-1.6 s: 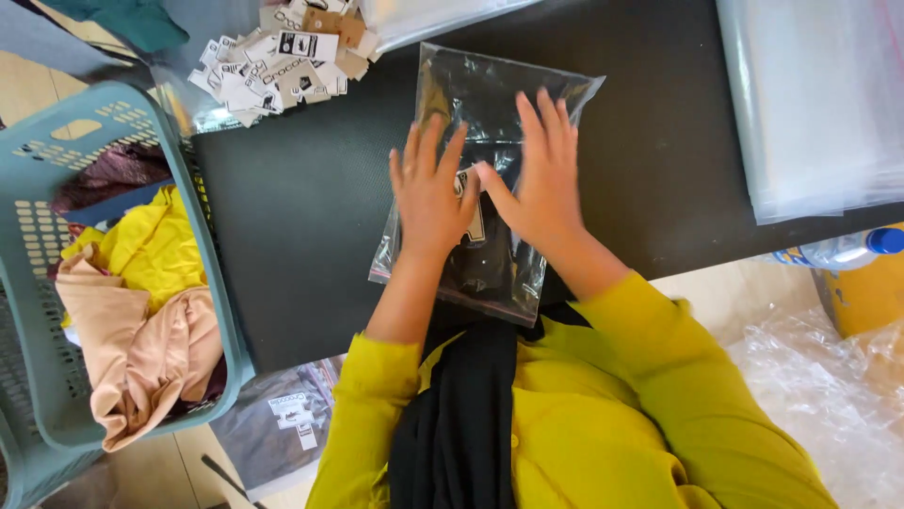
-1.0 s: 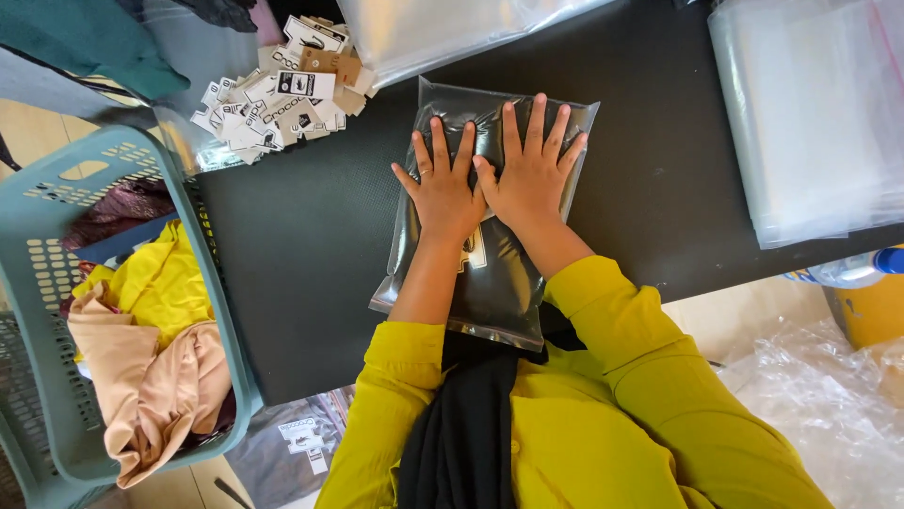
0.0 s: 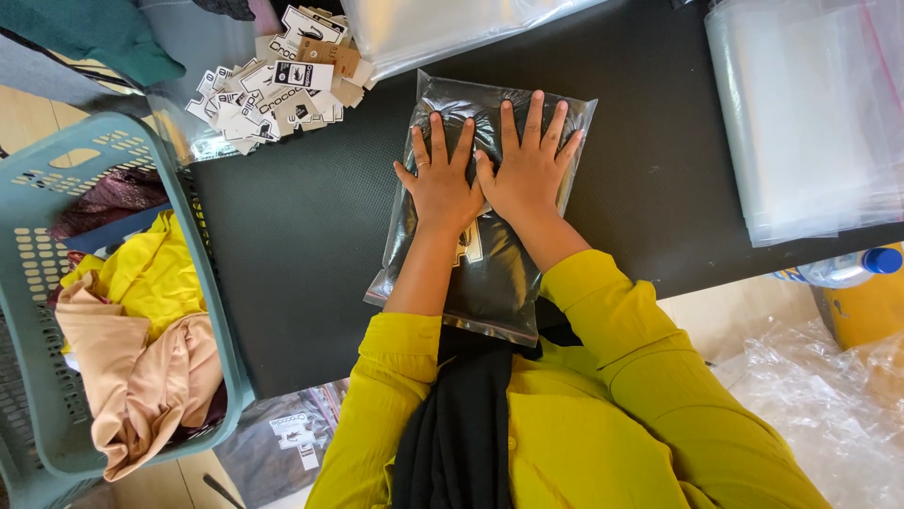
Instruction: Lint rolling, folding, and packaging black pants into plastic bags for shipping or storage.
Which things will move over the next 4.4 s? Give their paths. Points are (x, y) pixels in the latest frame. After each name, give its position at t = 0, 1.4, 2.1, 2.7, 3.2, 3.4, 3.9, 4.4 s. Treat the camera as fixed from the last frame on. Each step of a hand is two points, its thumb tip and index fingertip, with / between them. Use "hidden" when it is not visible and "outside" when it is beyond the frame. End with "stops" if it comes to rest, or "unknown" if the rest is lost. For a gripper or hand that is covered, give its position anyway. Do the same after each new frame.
lint roller with gray handle: hidden hidden outside (425, 226) (412, 276) (483, 117) (463, 150) (448, 193)
left hand: (482, 161)/(467, 121) (361, 286)/(356, 274) (363, 276)/(359, 273) (362, 277)/(353, 276) (358, 280)/(353, 286) (359, 279)/(354, 282) (358, 275)/(346, 261) (359, 277)/(348, 262)

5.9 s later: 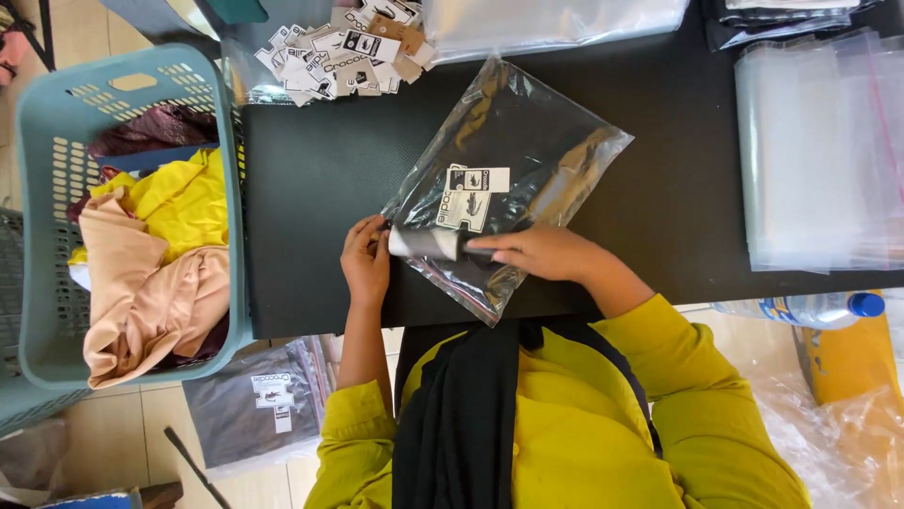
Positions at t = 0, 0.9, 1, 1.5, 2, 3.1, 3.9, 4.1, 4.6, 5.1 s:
clear plastic bag with folded black pants and tags: (501, 188) (501, 187) (500, 187) (501, 185) (502, 185) (502, 186) (495, 231) (449, 252) (221, 385) (243, 401)
lint roller with gray handle: (445, 245) (557, 190) (515, 265) (510, 229) (570, 179) (730, 120) (736, 141) stops
left hand: (383, 231)/(380, 217) (419, 239)/(376, 210) (419, 238)/(376, 211) (418, 237)/(380, 214) (417, 236)/(382, 214) (416, 232)/(386, 214) (438, 282)/(426, 232) (398, 325)/(375, 274) (272, 443)/(228, 449) (280, 435)/(262, 440)
right hand: (499, 248)/(473, 237) (606, 229)/(589, 222) (574, 266)/(560, 266) (584, 244)/(565, 232) (625, 225)/(615, 210) (710, 183)/(725, 156) (523, 289)/(542, 246) (487, 316)/(494, 268) (323, 411)/(284, 368) (485, 291)/(482, 249)

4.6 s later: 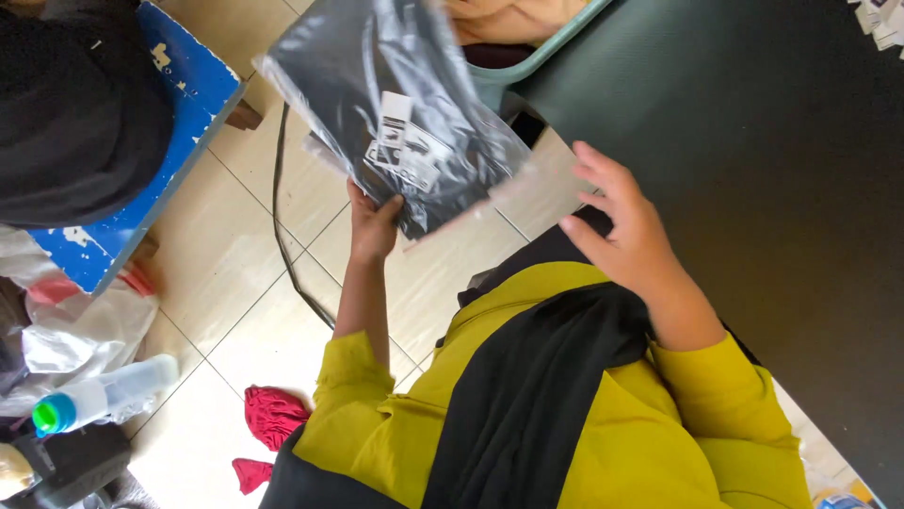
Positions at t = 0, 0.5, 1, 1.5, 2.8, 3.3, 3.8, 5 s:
clear plastic bag with folded black pants and tags: (395, 113) (372, 143) (370, 140) (393, 139) stops
black pants: hidden hidden hidden hidden hidden hidden outside (830, 139)
left hand: (402, 198)/(366, 168) (386, 197)/(364, 187) (387, 194)/(357, 187) (479, 140)/(464, 114) (577, 171)/(584, 110) (589, 164)/(593, 95) (583, 171)/(593, 100) (591, 130)/(594, 110)
right hand: (565, 220)/(585, 155) (741, 261)/(790, 228) (691, 299)/(777, 244) (714, 294)/(773, 250) outside unknown

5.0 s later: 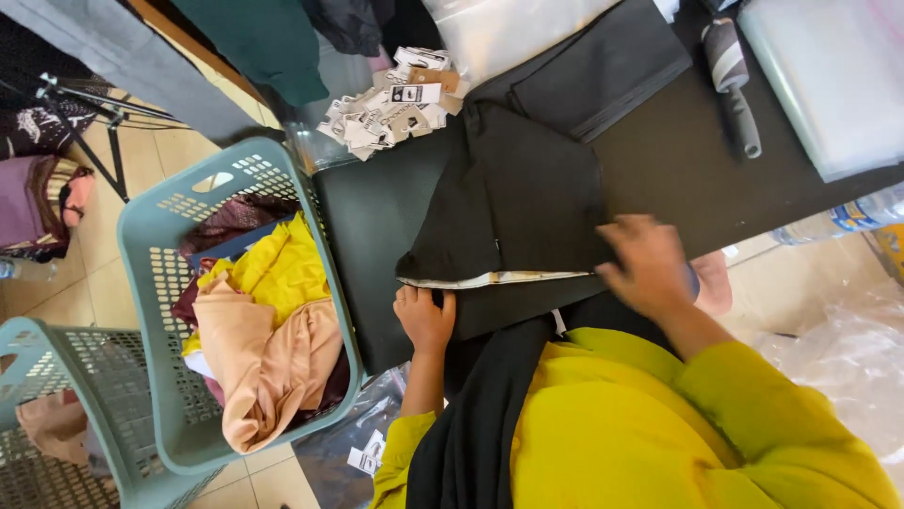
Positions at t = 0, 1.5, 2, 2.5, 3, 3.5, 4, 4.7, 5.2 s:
lint roller with gray handle: (730, 79) (730, 79) (730, 79) (730, 79) (730, 79) (730, 79) (730, 79) (640, 103) (581, 131)
black pants: (530, 163) (528, 144) (529, 134) (515, 155) (521, 159) (514, 175) (496, 191) (438, 216) (437, 224)
left hand: (444, 291)/(431, 284) (432, 297)/(417, 289) (489, 415)/(477, 362) outside (583, 385)/(605, 348) (475, 290)/(443, 295) (405, 262)/(364, 232) (457, 276)/(438, 255) (412, 280)/(413, 273)
right hand: (599, 263)/(601, 223) (706, 355)/(727, 348) (706, 326)/(732, 329) (565, 198)/(580, 182) (614, 315)/(597, 324) (681, 199)/(652, 193) (604, 129)/(607, 127) (628, 175)/(651, 166) (612, 164)/(627, 152)

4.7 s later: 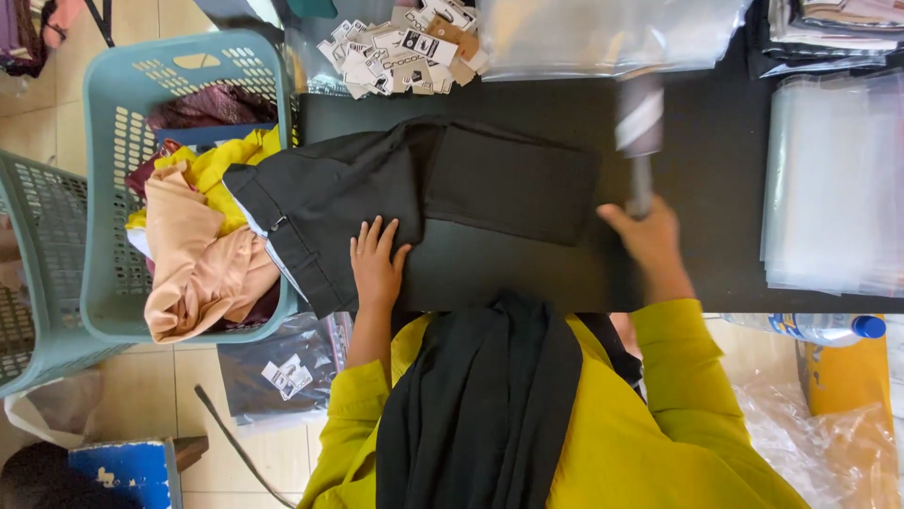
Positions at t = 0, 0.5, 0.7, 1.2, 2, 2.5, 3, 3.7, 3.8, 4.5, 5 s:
lint roller with gray handle: (640, 144) (571, 151) (743, 116) (594, 148) (668, 47) stops
black pants: (403, 184) (400, 191) (408, 191) (418, 201) (428, 201) (448, 209) (478, 210) (506, 215) (507, 214) (507, 246) (506, 248)
left hand: (406, 246)/(394, 221) (361, 235)/(366, 228) (364, 251)/(368, 243) (384, 273)/(385, 237) (391, 274)/(385, 239) (386, 272)/(385, 239) (381, 272)/(385, 241) (324, 261)/(323, 248) (327, 265)/(325, 250) (287, 222)/(255, 213) (285, 235)/(277, 224)
right hand: (602, 209)/(630, 208) (592, 193)/(611, 186) (684, 165)/(697, 173) (583, 205)/(605, 204) (613, 102)/(638, 73) (621, 158)/(613, 147) (670, 209)/(655, 196) (854, 176)/(820, 127) (848, 176)/(815, 132) (807, 203)/(838, 202) (754, 224)/(752, 224)

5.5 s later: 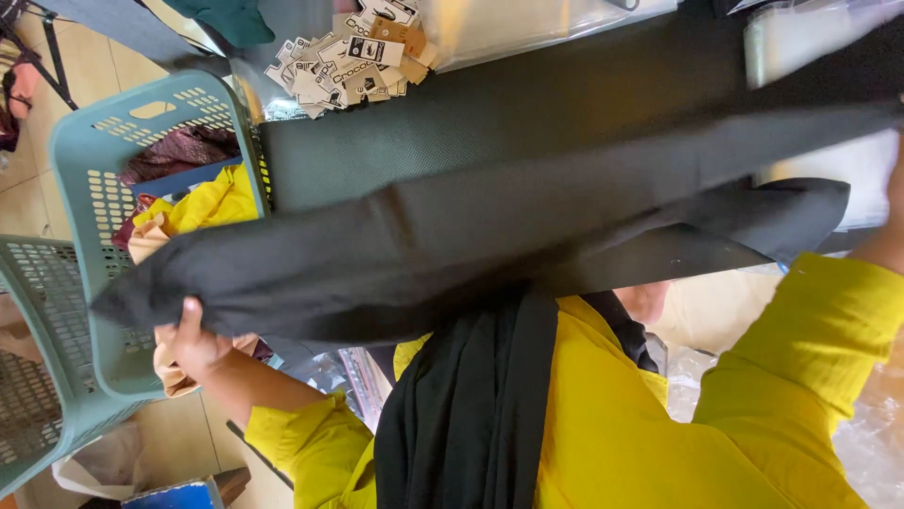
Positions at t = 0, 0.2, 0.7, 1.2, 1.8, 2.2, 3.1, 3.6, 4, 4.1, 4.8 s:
lint roller with gray handle: (621, 3) (621, 3) (621, 3) (621, 3) (621, 3) (621, 3) (416, 173) (397, 211) (562, 94) (428, 169) (402, 224)
black pants: (480, 240) (489, 200) (485, 208) (494, 211) (506, 193) (502, 195) (476, 204) stops
left hand: (191, 298)/(161, 279) (238, 254)/(202, 244) (297, 318)/(279, 319) (278, 322)/(269, 322) (288, 328)/(281, 331) (303, 328)/(292, 323) (350, 208)/(323, 191) stops
right hand: (897, 113)/(894, 84) (773, 149)/(798, 101) (763, 259)/(815, 202) outside (877, 148)/(893, 127) (636, 22)/outside (461, 206)/(462, 192) (445, 226)/(445, 215) (545, 150)/(560, 132) (471, 208)/(473, 193) (449, 238)/(439, 220)

